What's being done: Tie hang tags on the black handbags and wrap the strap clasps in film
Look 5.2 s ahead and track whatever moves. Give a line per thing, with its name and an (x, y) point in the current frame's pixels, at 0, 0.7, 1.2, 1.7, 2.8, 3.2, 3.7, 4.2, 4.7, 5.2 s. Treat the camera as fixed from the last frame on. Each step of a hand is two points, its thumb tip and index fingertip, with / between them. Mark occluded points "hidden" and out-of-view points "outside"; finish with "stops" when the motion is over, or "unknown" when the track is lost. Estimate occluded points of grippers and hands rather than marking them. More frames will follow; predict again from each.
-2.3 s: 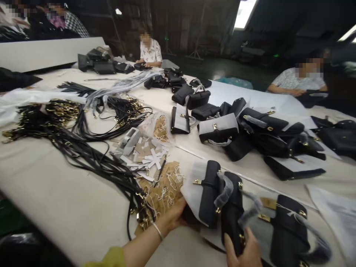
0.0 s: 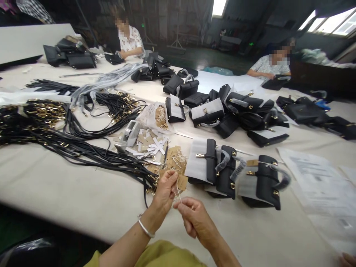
black handbag with film-wrapped handle: (226, 173) (226, 173) (226, 173) (226, 173) (226, 173) (226, 173) (236, 172) (246, 170) stops
brown hang tag with string: (182, 182) (251, 225) (252, 204) (253, 187) (228, 161) (213, 156) (223, 155) (234, 155) stops
brown hang tag with string: hidden hidden hidden hidden hidden hidden hidden (186, 171) (186, 169) (181, 187)
left hand: (178, 172)/(173, 174) (234, 168)/(237, 169) (234, 162)/(234, 162) (231, 146)/(230, 149) (237, 150)/(239, 146) (222, 141)/(223, 138) (183, 138)/(184, 136) (185, 165)/(186, 162) (183, 160)/(181, 164) (189, 174)/(188, 177)
right hand: (179, 204)/(172, 207) (252, 175)/(244, 180) (237, 166)/(235, 167) (248, 160)/(244, 161) (239, 151)/(242, 157) (235, 159)/(236, 153) unknown

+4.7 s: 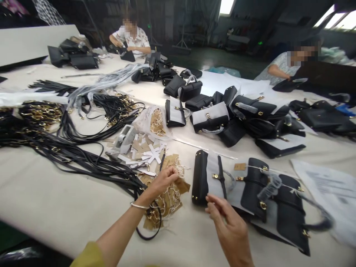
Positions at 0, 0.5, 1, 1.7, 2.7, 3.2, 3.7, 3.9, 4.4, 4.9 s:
black handbag with film-wrapped handle: (210, 179) (210, 179) (210, 179) (215, 176) (222, 210) (216, 223) (214, 217) stops
brown hang tag with string: (182, 185) (172, 218) (176, 217) (216, 210) hidden hidden (268, 229) (254, 206) (235, 204) (217, 190)
left hand: (179, 175)/(177, 179) (184, 198)/(182, 201) (188, 199)/(186, 203) (225, 186)/(223, 188) (214, 215)/(232, 226) (219, 205)/(219, 212) (229, 189)/(225, 193) (230, 187)/(232, 190) (234, 200)/(236, 193) (214, 186)/(213, 182)
right hand: (209, 205)/(208, 196) (188, 205)/(186, 206) (194, 215)/(191, 209) (236, 217)/(229, 231) (220, 208)/(214, 220) (225, 217)/(218, 218) (264, 225)/(250, 217) (262, 221)/(242, 203) (231, 198)/(240, 211) (235, 203)/(228, 197)

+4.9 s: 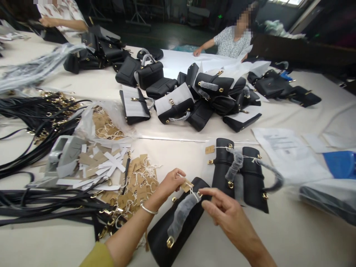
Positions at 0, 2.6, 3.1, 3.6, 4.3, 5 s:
black handbag with film-wrapped handle: (174, 103) (191, 171) hidden hidden (200, 159) (200, 159)
black handbag with film-wrapped handle: (135, 105) (135, 105) (143, 111) (154, 120) (163, 158) (163, 158)
brown hang tag with string: (186, 186) (213, 156) stops
brown hang tag with string: hidden hidden hidden hidden (145, 247) (127, 264)
left hand: (185, 180)/(184, 175) (188, 157)/(187, 165) unknown

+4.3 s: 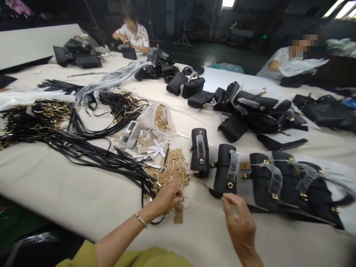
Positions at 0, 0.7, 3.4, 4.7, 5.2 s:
brown hang tag with string: (178, 214) (177, 206) hidden (206, 140) (203, 141)
left hand: (180, 196)/(180, 196) (182, 199)/(180, 201) (193, 160)/(196, 162) (197, 131)/(198, 129) (198, 129)/(198, 129)
right hand: (220, 199)/(221, 195) (180, 205)/(182, 193) unknown

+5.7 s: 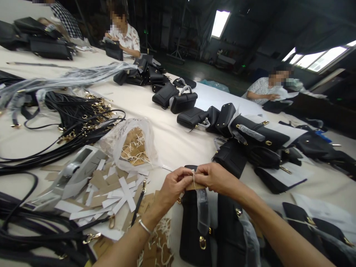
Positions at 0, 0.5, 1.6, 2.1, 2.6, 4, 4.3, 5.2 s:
black handbag with film-wrapped handle: (196, 221) (196, 217) (194, 211) stops
brown hang tag with string: (195, 185) (183, 186) stops
brown hang tag with string: hidden hidden hidden hidden (129, 264) hidden outside outside
left hand: (192, 176)/(192, 173) (177, 168)/(177, 166) (137, 217)/(144, 210) (147, 231)/(144, 238) (129, 256)/(127, 257) unknown
right hand: (194, 177)/(200, 180) (194, 194)/(199, 173) outside outside/(147, 260) outside/(159, 261) unknown

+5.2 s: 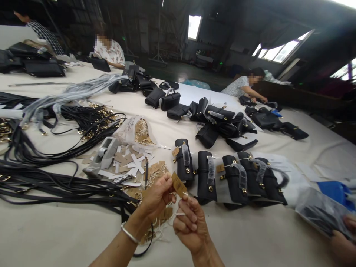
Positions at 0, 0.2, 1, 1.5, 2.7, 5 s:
black handbag with film-wrapped handle: (206, 177) (206, 177) (206, 177) (205, 177) (208, 174) outside
black handbag with film-wrapped handle: (184, 160) (184, 160) (184, 160) (184, 160) (184, 160) (287, 264)
brown hang tag with string: (176, 152) (176, 152) (176, 152) (176, 152) (176, 152) outside
brown hang tag with string: (179, 185) (182, 186) (236, 201) (223, 188) (209, 151) hidden
left hand: (175, 178)/(174, 183) (176, 179)/(175, 182) (217, 204)/(215, 206) (208, 163)/(213, 162) (208, 152)/(207, 147) unknown
right hand: (190, 199)/(187, 202) (195, 198)/(192, 200) (237, 199)/(237, 206) (212, 167)/(208, 167) (214, 152)/(212, 152) outside

